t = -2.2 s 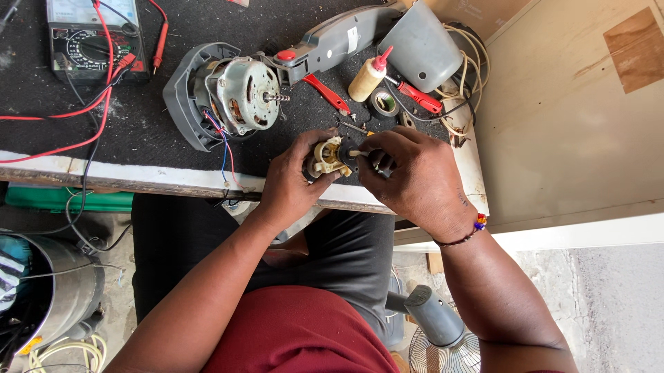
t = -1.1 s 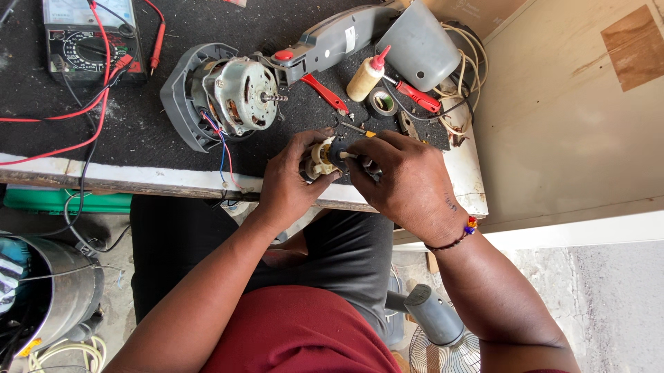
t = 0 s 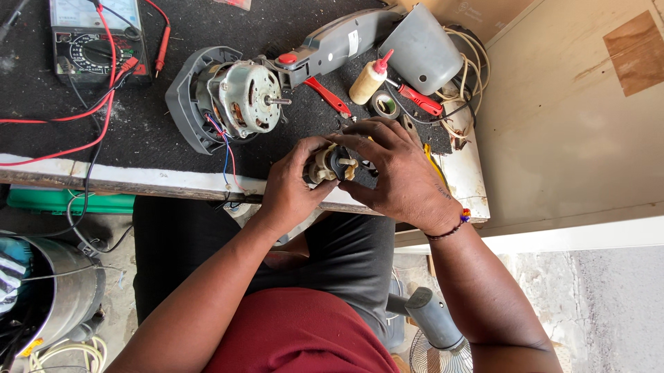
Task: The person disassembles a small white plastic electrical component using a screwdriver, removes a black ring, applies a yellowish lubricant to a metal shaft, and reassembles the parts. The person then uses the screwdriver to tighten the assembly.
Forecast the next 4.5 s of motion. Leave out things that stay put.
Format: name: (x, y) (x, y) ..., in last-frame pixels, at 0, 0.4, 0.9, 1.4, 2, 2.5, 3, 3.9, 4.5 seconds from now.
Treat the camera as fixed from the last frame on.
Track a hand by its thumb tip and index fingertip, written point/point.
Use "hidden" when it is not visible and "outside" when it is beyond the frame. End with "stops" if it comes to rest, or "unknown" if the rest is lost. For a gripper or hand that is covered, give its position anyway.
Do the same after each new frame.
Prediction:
right hand: (338, 184)/(331, 140) (335, 185)/(338, 136) (331, 180)/(332, 146) (332, 180)/(333, 147) (325, 188)/(342, 143) (326, 181)/(342, 144) (340, 184)/(352, 139) (333, 183)/(342, 143) (327, 187)/(342, 146)

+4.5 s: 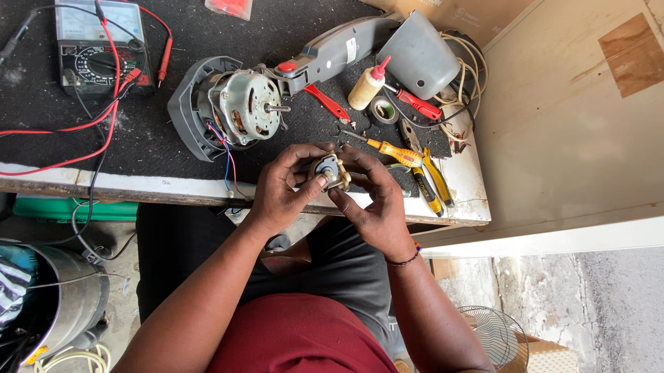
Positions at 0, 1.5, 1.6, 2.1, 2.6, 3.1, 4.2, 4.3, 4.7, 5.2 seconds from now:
white plastic gearbox housing: (333, 173) (333, 172) (333, 173) (326, 162) (330, 130) (323, 155) (310, 157) stops
dark gray gearbox cover with shaft: (328, 170) (326, 167) (325, 167) (321, 157) (325, 138) (321, 155) (315, 154) stops
left hand: (328, 177)/(324, 155) (325, 171)/(333, 146) (324, 172)/(331, 145) (322, 166)/(324, 145) (332, 149)/(335, 124) (328, 162)/(328, 141) (321, 165)/(314, 135) stops
right hand: (327, 192)/(342, 151) (321, 188)/(334, 150) (320, 188)/(334, 149) (362, 169)/(376, 139) (382, 161)/(388, 143) (333, 165)/(336, 157) (327, 144)/(323, 137) (325, 145)/(321, 138) (322, 144)/(317, 136) (324, 147)/(321, 141)

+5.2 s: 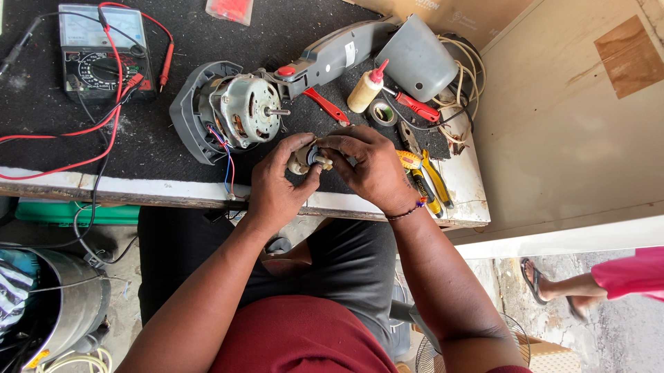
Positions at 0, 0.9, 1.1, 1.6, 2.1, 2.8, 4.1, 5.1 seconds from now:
yellow screwdriver with blue cap: (408, 160) (408, 160) (408, 160) (408, 160) (393, 153) (408, 155) (383, 181) (385, 178)
left hand: (320, 166)/(314, 136) (320, 167)/(317, 139) (319, 168)/(318, 139) (321, 168)/(322, 143) stops
right hand: (324, 149)/(321, 143) (324, 149)/(324, 143) (325, 152)/(327, 147) (325, 150)/(326, 144) (395, 158)/(397, 147) (412, 169)/(411, 156) (388, 188)/(385, 168) (398, 193)/(440, 151)

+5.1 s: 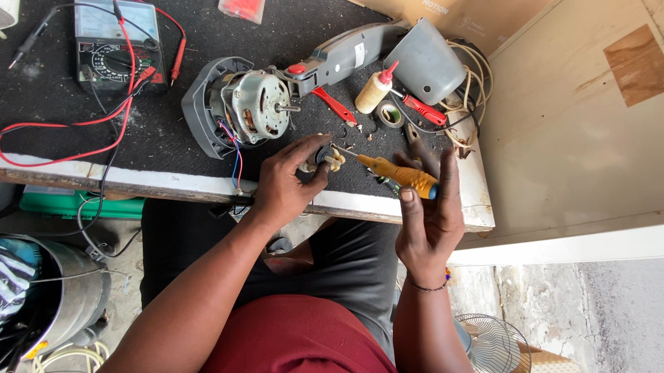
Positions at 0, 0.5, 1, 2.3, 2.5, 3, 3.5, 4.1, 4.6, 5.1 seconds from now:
white plastic gearbox housing: (326, 160) (323, 159) (324, 159) (324, 160) (326, 160) (318, 147) (318, 148) (317, 145) (315, 148) (325, 154)
dark gray gearbox cover with shaft: (324, 155) (322, 153) (322, 155) (322, 156) (324, 156) (311, 146) (313, 152) (312, 148) (313, 147) (325, 156)
yellow screwdriver with blue cap: (395, 173) (394, 167) (394, 170) (392, 168) (390, 170) (451, 159) (359, 158) (350, 161) (384, 164) (369, 182)
left hand: (327, 165)/(331, 140) (326, 164)/(330, 139) (325, 165)/(331, 139) (326, 165)/(332, 140) (327, 165)/(333, 141) (312, 154)/(320, 129) (325, 160)/(319, 127) (319, 156)/(313, 123) (323, 160)/(305, 127) (328, 164)/(325, 140)
right hand: (406, 191)/(449, 150) (409, 184)/(447, 143) (405, 183)/(441, 157) (393, 183)/(443, 148) (392, 187)/(427, 158) (481, 166)/(526, 144) (340, 160)/(346, 148) (333, 166)/(336, 152) (358, 164)/(361, 157) (339, 175)/(341, 172)

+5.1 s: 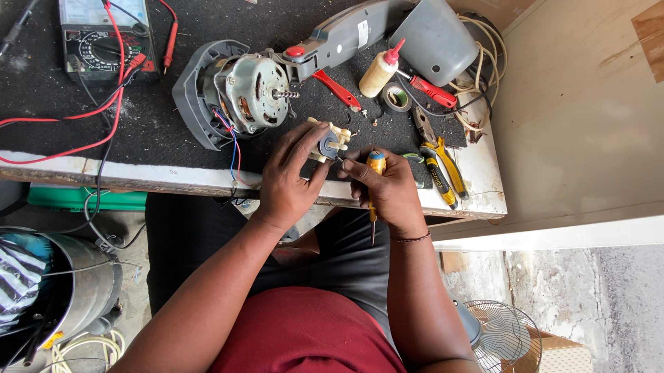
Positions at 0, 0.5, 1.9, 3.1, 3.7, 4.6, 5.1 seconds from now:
yellow screwdriver with blue cap: (376, 171) (374, 172) (368, 168) (421, 155) (419, 157) (416, 142) (416, 135)
left hand: (332, 153)/(328, 127) (329, 154)/(332, 130) (332, 156)/(329, 125) (344, 160)/(333, 127) stops
right hand: (344, 164)/(346, 161) (341, 164)/(345, 163) (339, 159)/(347, 156) (453, 144)/(460, 141) (451, 149)/(461, 146) (429, 145)/(481, 95) (437, 141)/(462, 87)

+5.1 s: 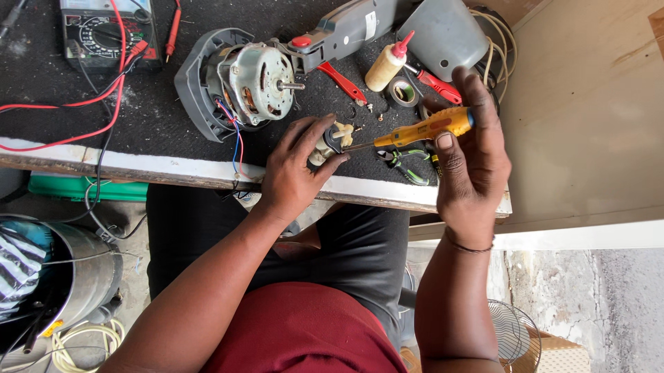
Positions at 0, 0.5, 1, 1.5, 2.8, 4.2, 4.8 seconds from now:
dark gray gearbox cover with shaft: (333, 139) (331, 138) (332, 138) (333, 138) (336, 148) (355, 167) (353, 163)
yellow screwdriver with blue cap: (423, 130) (421, 126) (418, 139) (420, 134) (355, 138) (362, 134) (362, 134)
left hand: (346, 153)/(334, 117) (345, 152)/(332, 116) (346, 153)/(333, 116) (346, 152)/(334, 117) (343, 157)/(336, 129) (353, 182)/(343, 128) (354, 184)/(348, 128)
right hand: (445, 137)/(473, 80) (443, 126)/(479, 77) (425, 131)/(474, 91) (435, 142)/(472, 85) (348, 154)/(362, 148) (365, 172)/(356, 192) (357, 177)/(354, 166)

